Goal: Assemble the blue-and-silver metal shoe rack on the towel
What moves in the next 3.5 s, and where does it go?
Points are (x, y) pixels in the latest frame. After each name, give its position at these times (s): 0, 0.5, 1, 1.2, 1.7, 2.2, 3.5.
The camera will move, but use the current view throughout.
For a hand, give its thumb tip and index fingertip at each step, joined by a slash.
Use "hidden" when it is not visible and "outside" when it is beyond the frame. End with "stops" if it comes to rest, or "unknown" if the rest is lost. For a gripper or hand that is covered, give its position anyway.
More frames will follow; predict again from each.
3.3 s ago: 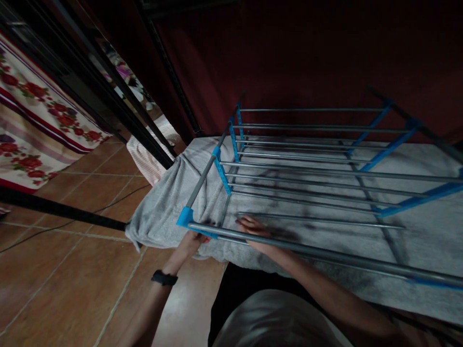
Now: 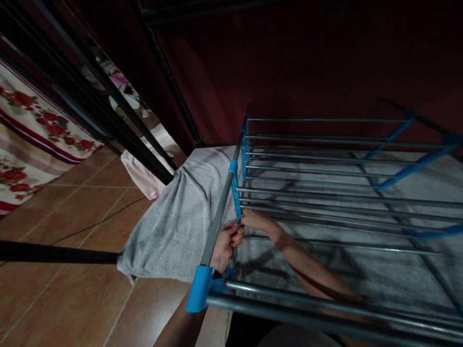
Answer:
blue-and-silver metal shoe rack: (318, 202) (319, 204) (317, 203) (317, 199) (318, 195) (312, 200) (327, 200)

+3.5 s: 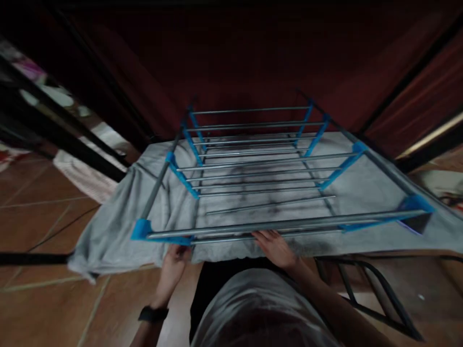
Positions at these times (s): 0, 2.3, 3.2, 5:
right hand: (257, 243)/(251, 236) (241, 240)/(221, 233) (240, 239)/(222, 233) (249, 250)/(243, 243)

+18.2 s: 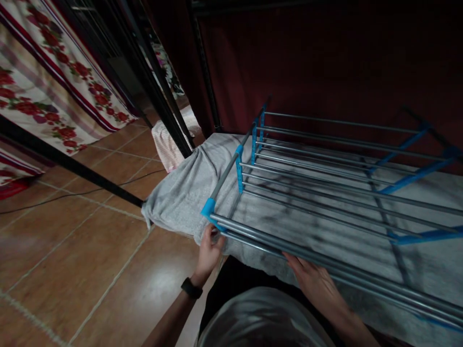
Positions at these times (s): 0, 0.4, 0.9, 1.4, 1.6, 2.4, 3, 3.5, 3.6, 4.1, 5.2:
left hand: (222, 235)/(219, 224) (229, 231)/(228, 231) (228, 237)/(229, 226) (229, 240)/(228, 224) (229, 241)/(228, 222) (213, 164)/(216, 161) (249, 144)/(250, 151) stops
right hand: (300, 269)/(282, 251) (300, 269)/(281, 251) (298, 268)/(282, 253) (299, 269)/(281, 253) (301, 270)/(281, 252) (342, 215)/(322, 206) (263, 172)/(266, 171) (263, 169)/(267, 169) (263, 169)/(266, 170) (261, 167)/(265, 172) (280, 174)/(284, 172)

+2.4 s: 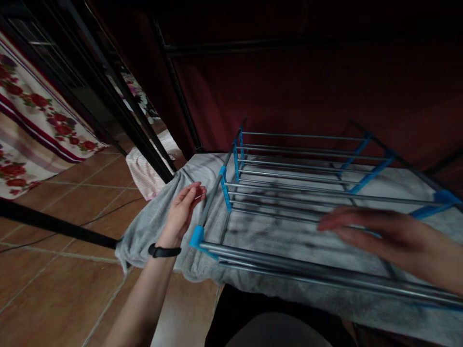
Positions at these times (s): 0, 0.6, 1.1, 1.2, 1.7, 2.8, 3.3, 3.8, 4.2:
blue-and-silver metal shoe rack: (304, 200) (302, 195) (299, 193) (300, 193) (300, 193) (301, 194) (297, 196) stops
left hand: (198, 189)/(201, 185) (231, 165)/(233, 171) (231, 163)/(233, 171) (231, 163)/(233, 171) (232, 164)/(233, 171) (232, 164)/(233, 171) (226, 176)/(233, 188) (229, 177)/(236, 189) (227, 178)/(230, 192)
right hand: (324, 224)/(306, 217) (248, 190)/(252, 188) (248, 187)/(252, 186) (248, 187)/(252, 187) (246, 185)/(250, 189) (264, 189)/(269, 186) (259, 202)/(257, 197) (255, 201)/(258, 200) (255, 200)/(260, 202)

